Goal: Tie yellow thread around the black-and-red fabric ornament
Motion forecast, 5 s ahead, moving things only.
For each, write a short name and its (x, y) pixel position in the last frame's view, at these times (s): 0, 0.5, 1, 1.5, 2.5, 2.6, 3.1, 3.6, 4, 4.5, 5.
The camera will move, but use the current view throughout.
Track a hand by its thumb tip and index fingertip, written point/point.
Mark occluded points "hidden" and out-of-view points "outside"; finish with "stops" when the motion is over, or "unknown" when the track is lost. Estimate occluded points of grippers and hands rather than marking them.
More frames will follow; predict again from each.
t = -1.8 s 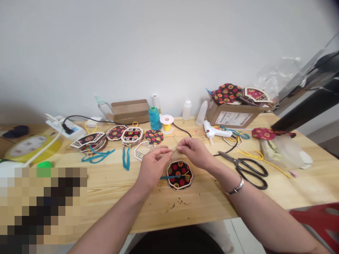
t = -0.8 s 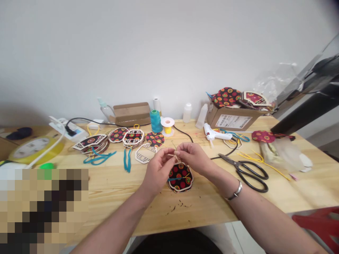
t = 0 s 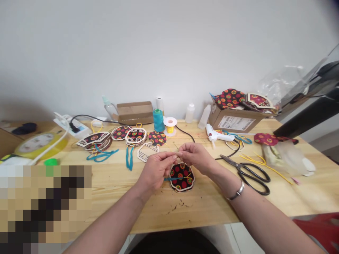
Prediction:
left hand: (179, 156)/(180, 156) (178, 157)/(180, 157) (176, 153)/(175, 156) (175, 152)/(174, 153) (179, 155)/(178, 157) (180, 156)/(179, 158) (180, 156)/(179, 158) (179, 155)/(179, 157) (180, 155)/(180, 158) (182, 158)/(181, 161) (180, 156)/(178, 158)
right hand: (176, 153)/(181, 156) (176, 154)/(180, 157) (179, 152)/(180, 159) (175, 161)/(176, 164) (178, 148)/(184, 155) (179, 147)/(185, 154) (182, 144)/(183, 152) (175, 152)/(180, 158) (178, 151)/(181, 158) (184, 141)/(188, 150) (181, 143)/(179, 154)

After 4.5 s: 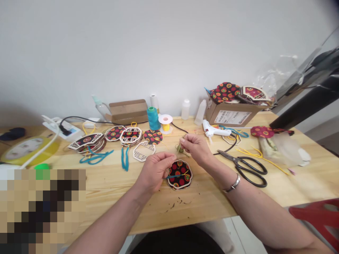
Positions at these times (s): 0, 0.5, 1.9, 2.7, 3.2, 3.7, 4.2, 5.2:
left hand: (177, 156)/(177, 159) (175, 154)/(174, 156) (176, 153)/(177, 156) (175, 153)/(176, 155) (172, 152)/(172, 153) (179, 161)/(179, 163) (176, 155)/(172, 150) (176, 156)/(177, 156)
right hand: (180, 139)/(184, 147) (176, 140)/(175, 152) (174, 149)/(178, 154) (172, 152)/(177, 155) (178, 146)/(180, 151) (175, 145)/(179, 150) (172, 150)/(178, 154) (172, 153)/(177, 154)

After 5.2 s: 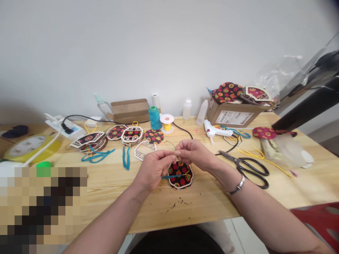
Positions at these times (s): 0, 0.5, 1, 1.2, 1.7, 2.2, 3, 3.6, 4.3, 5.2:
left hand: (177, 156)/(178, 156) (174, 152)/(174, 154) (170, 149)/(170, 150) (170, 149)/(169, 150) (170, 149)/(168, 153) (177, 153)/(176, 155) (177, 153)/(176, 156) (176, 152)/(176, 155) (177, 153)/(176, 155) (172, 151)/(171, 152)
right hand: (174, 153)/(178, 154) (176, 149)/(174, 153) (174, 152)/(178, 158) (172, 160)/(174, 162) (173, 166)/(175, 171) (174, 147)/(179, 153) (176, 141)/(174, 152) (174, 151)/(178, 155) (175, 148)/(181, 156) (179, 146)/(181, 150)

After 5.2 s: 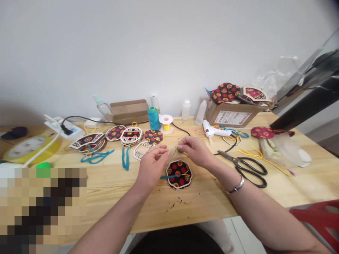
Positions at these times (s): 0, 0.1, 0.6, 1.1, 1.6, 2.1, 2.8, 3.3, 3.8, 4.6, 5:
left hand: (171, 151)/(171, 152) (172, 152)/(172, 155) (178, 159)/(179, 162) (176, 156)/(176, 148) (173, 155)/(174, 156) (174, 154)/(176, 153) (174, 153)/(175, 153) (175, 154)/(175, 157) (175, 156)/(175, 156) (171, 151)/(171, 154) (169, 148)/(169, 151)
right hand: (178, 146)/(180, 150) (179, 146)/(180, 150) (175, 147)/(178, 151) (173, 151)/(176, 154) (174, 152)/(176, 155) (174, 151)/(176, 155) (174, 152)/(176, 156) (173, 153)/(177, 155) (173, 154)/(177, 155) (174, 147)/(178, 157) (173, 152)/(177, 160)

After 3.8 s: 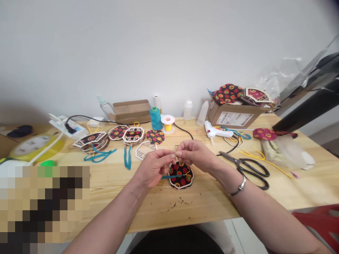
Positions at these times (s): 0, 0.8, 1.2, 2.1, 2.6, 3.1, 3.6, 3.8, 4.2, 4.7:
left hand: (177, 156)/(177, 156) (173, 151)/(173, 154) (171, 148)/(171, 151) (175, 151)/(176, 154) (177, 154)/(177, 156) (176, 153)/(176, 158) (176, 153)/(177, 155) stops
right hand: (175, 154)/(179, 155) (176, 147)/(180, 157) (175, 152)/(179, 160) (173, 146)/(174, 154) (174, 148)/(180, 153) (174, 148)/(180, 154) (173, 150)/(177, 153) (174, 149)/(177, 153) (175, 149)/(178, 153) (176, 148)/(181, 154)

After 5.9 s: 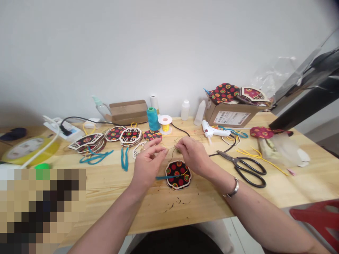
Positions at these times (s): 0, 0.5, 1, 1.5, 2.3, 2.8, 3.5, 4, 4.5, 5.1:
left hand: (168, 151)/(169, 151) (176, 159)/(177, 162) (171, 155)/(172, 153) (174, 156)/(176, 153) (175, 156)/(174, 159) (174, 156)/(174, 157) (170, 151)/(169, 156) (169, 150)/(170, 153) (169, 150)/(166, 154) (174, 152)/(174, 154)
right hand: (177, 145)/(179, 150) (174, 144)/(176, 153) (172, 146)/(179, 153) (173, 149)/(177, 155) (172, 151)/(176, 156) (171, 152)/(175, 156) (176, 149)/(181, 156) (169, 164)/(172, 173) (170, 157)/(179, 167) (170, 149)/(174, 151)

